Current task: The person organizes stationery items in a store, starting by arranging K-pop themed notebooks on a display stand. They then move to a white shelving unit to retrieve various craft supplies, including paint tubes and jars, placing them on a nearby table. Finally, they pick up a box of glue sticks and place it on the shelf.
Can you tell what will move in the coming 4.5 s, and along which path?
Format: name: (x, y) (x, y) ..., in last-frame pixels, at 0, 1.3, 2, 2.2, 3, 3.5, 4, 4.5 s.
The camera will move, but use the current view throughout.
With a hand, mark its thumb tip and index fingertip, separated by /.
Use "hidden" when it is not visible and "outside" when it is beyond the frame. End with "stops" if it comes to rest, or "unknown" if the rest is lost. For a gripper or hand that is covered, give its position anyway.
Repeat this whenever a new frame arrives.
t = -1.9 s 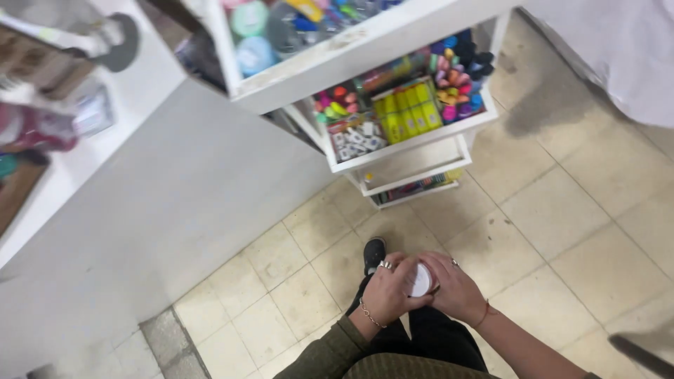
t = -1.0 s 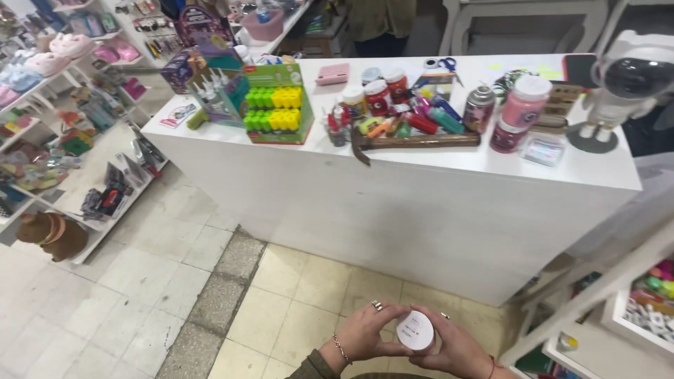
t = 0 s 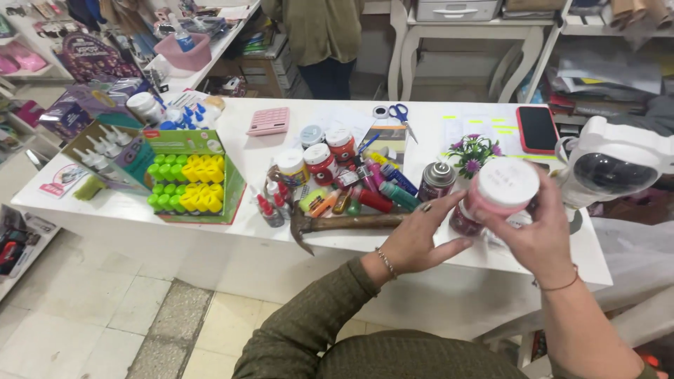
pink paint jar with white lid: (503, 191) (516, 165) hidden hidden hidden hidden hidden hidden
left hand: (467, 249)/(462, 191) (474, 223)/(465, 177) (331, 290)/(331, 267) (234, 328)/(234, 306) (136, 288)/(142, 275) (147, 216)/(147, 205) (165, 212)/(167, 197) (163, 210)/(163, 194)
right hand: (476, 220)/(514, 169) (502, 213)/(542, 170) (372, 279)/(372, 269) (286, 317)/(278, 311) (187, 286)/(184, 277) (181, 214)/(180, 202) stops

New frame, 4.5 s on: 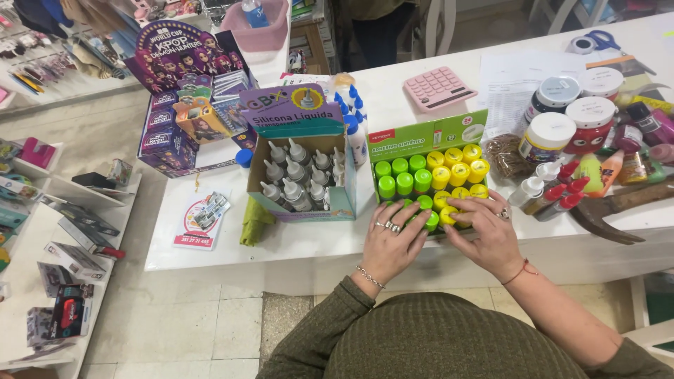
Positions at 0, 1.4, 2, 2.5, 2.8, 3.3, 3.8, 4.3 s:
left hand: (425, 233)/(428, 211) (425, 229)/(426, 207) (403, 233)/(387, 207) (410, 238)/(372, 192) (406, 232)/(371, 193) stops
right hand: (447, 227)/(456, 219) (443, 225)/(452, 214) (466, 228)/(481, 200) (458, 232)/(484, 186) stops

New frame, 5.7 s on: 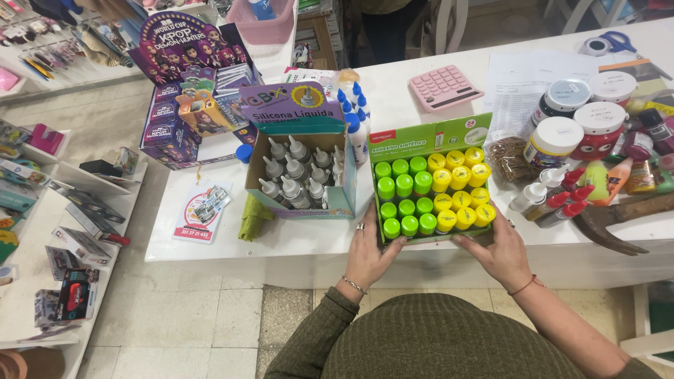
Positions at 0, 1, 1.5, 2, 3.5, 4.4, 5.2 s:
left hand: (404, 239)/(371, 199) (404, 239)/(371, 199) (404, 239)/(371, 199) (404, 239)/(370, 200) (403, 239)/(370, 200) (404, 238)/(371, 198) (409, 227)/(382, 182)
right hand: (456, 240)/(486, 197) (456, 240)/(486, 199) (456, 240)/(487, 198) (456, 240)/(487, 199) (456, 240)/(486, 198) (456, 239)/(485, 198) (480, 205)/(483, 182)

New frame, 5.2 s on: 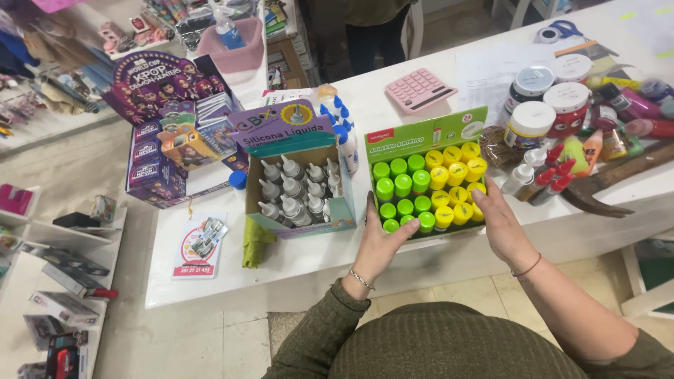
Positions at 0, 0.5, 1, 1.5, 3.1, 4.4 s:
green display box of glue sticks: (428, 179) (589, 268) outside outside outside outside
left hand: (417, 225)/(381, 186) (553, 316)/(509, 235) outside outside outside outside
right hand: (478, 193)/(476, 172) (660, 346)/(659, 289) outside outside unknown

